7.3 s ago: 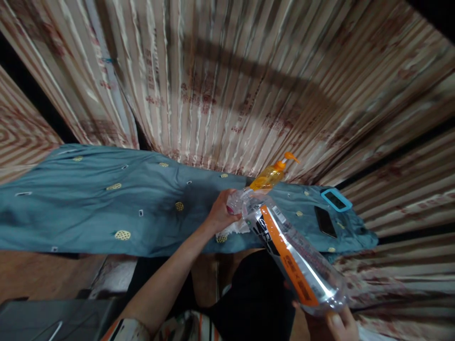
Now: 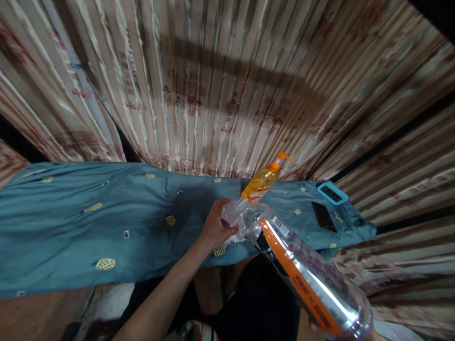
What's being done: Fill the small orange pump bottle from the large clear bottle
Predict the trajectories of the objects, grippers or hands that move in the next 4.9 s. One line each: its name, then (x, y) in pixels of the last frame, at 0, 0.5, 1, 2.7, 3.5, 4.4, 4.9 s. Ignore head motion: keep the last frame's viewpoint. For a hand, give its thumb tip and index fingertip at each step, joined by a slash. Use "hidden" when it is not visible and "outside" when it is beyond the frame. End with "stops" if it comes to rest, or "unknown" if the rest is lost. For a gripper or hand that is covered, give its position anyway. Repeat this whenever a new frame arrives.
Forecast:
large clear bottle with orange label: hidden hidden (302, 270) (298, 273) (300, 273) (297, 278) (297, 281)

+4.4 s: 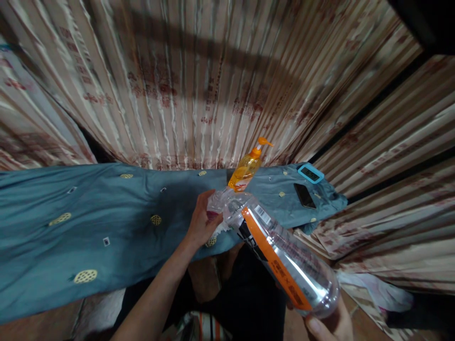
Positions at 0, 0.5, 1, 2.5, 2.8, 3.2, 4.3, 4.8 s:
right hand: (303, 304)/(309, 265) (307, 312)/(308, 264) (315, 310)/(316, 264) stops

